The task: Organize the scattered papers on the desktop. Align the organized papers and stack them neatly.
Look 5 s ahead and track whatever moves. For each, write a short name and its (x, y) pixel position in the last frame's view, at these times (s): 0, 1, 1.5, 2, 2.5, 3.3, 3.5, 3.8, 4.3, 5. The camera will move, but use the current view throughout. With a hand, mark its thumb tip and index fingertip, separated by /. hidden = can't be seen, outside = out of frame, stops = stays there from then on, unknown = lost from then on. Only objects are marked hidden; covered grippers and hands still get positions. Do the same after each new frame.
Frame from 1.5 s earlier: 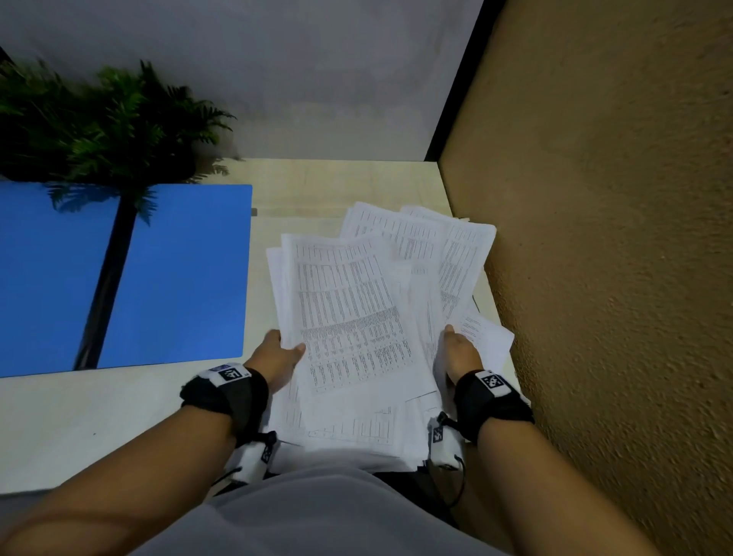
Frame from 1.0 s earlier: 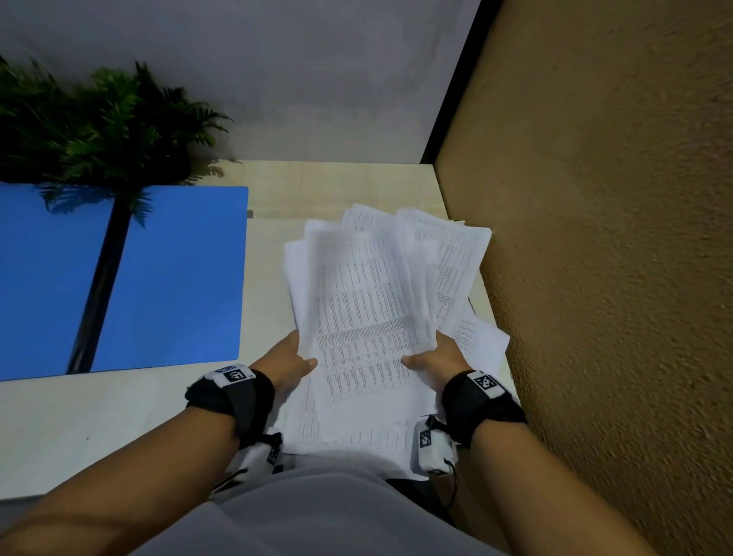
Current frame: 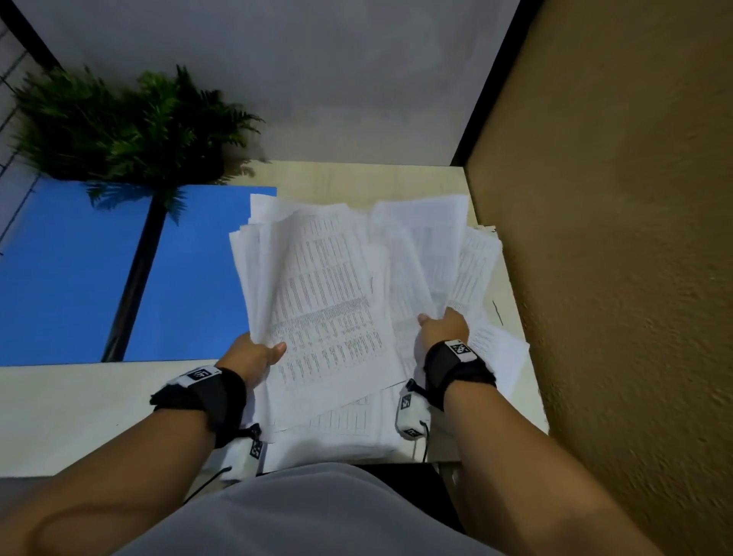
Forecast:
stack of white printed papers: (330, 315) (391, 294) (349, 351) (329, 346) (345, 347) (360, 341) (358, 341) (377, 304) (417, 226) (409, 261)
left hand: (288, 342)/(272, 341) (318, 328)/(292, 329) (329, 346)/(314, 326) (286, 352)/(272, 337) (319, 347)/(303, 324) (318, 335)/(311, 323) (334, 348)/(310, 320) (333, 313)/(323, 280) (369, 259)/(351, 220) (374, 273)/(358, 234)
right hand: (424, 318)/(437, 314) (456, 298)/(466, 277) (397, 345)/(403, 355) (435, 340)/(477, 283) (527, 252)/(540, 258) (440, 351)/(430, 353) (428, 350)/(426, 365) (416, 324)/(462, 306) (463, 266)/(478, 237) (447, 288)/(467, 253)

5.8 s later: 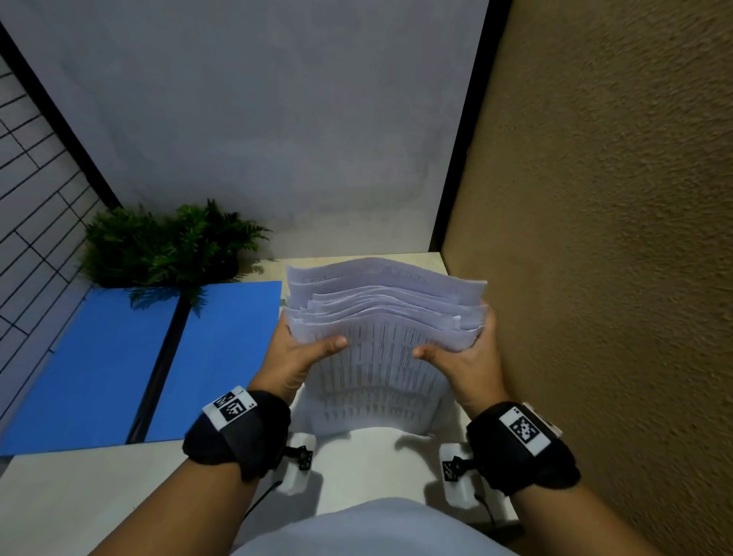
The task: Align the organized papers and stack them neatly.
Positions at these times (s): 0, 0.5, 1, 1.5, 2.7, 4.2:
stack of white printed papers: (380, 346) (373, 347) (369, 363) (369, 361) (379, 358) (386, 341)
left hand: (348, 341)/(327, 298) (331, 304)/(301, 270) (318, 292)/(318, 290) (309, 295)/(316, 287) (357, 351)/(341, 314) (351, 315)/(328, 286)
right hand: (410, 355)/(461, 289) (420, 320)/(440, 278) (412, 332)/(424, 303) (405, 334)/(420, 306) (406, 333)/(439, 283) (475, 311)/(475, 303)

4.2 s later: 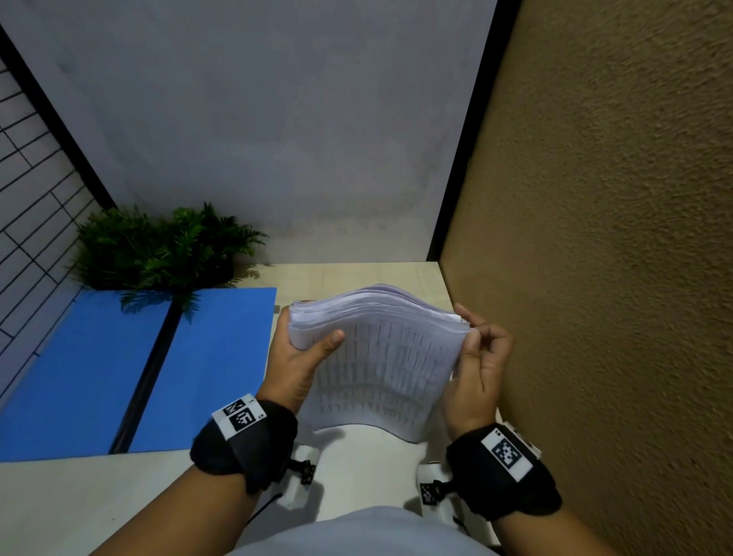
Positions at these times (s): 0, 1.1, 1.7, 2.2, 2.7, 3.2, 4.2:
left hand: (343, 333)/(320, 301) (306, 301)/(315, 300) (345, 340)/(318, 304) (355, 352)/(316, 299) (353, 350)/(315, 298) (357, 346)/(343, 314) (362, 334)/(324, 283)
right hand: (471, 333)/(471, 325) (457, 330)/(442, 316) (407, 337)/(421, 308) (408, 333)/(420, 308) (417, 326)/(450, 287) (396, 357)/(410, 328) (403, 352)/(424, 312)

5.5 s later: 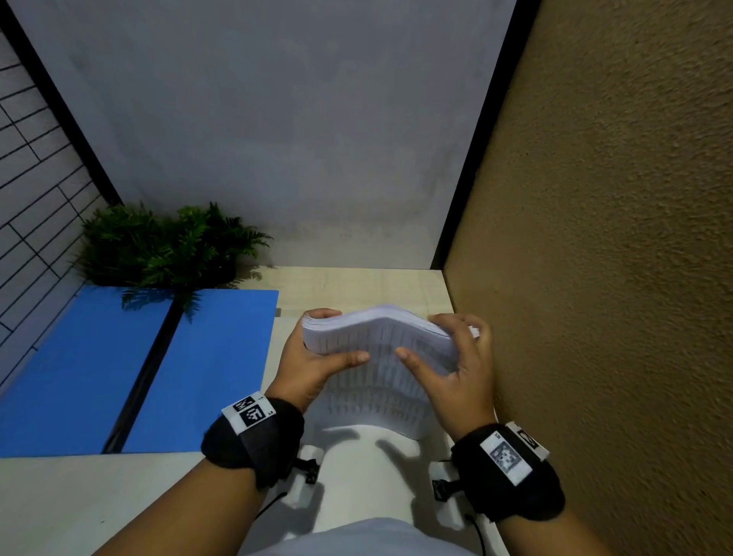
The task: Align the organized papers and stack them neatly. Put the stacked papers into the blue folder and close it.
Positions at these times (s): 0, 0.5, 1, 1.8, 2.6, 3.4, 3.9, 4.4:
stack of white printed papers: (380, 369) (383, 359) (381, 358) (382, 348) (370, 386) (370, 386) (355, 381) (315, 352)
left hand: (367, 357)/(339, 318) (362, 347)/(345, 322) (344, 330)/(340, 273) (319, 359)/(299, 330) (314, 393)/(296, 357) (312, 384)/(306, 364) (220, 375)/(210, 364) (161, 456)/(149, 456)
right hand: (407, 350)/(433, 319) (406, 356)/(470, 304) (416, 339)/(409, 342) (440, 371)/(462, 354) (457, 397)/(449, 363) (449, 385)/(450, 371) (393, 358)/(385, 355) (340, 364)/(346, 350)

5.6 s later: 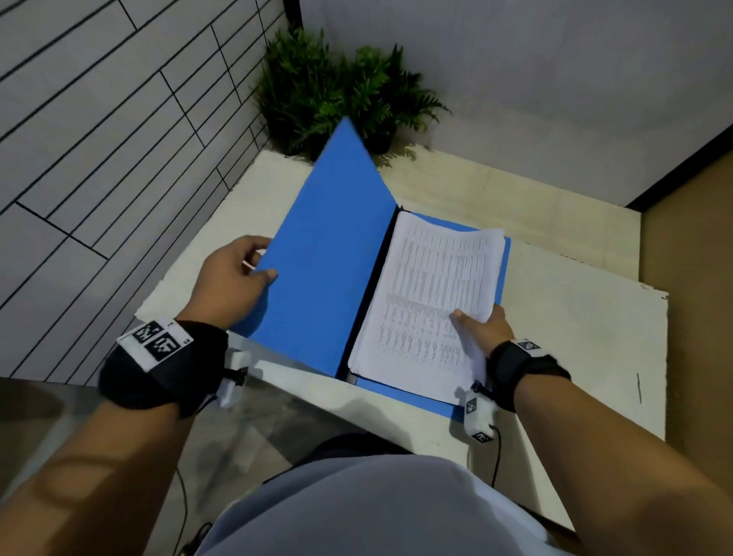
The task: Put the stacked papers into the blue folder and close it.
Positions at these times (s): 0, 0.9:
blue folder with black spine: (372, 292) (405, 306)
left hand: (273, 268)/(276, 247) (357, 303)/(344, 291)
right hand: (452, 307)/(478, 302) (445, 304)/(454, 315)

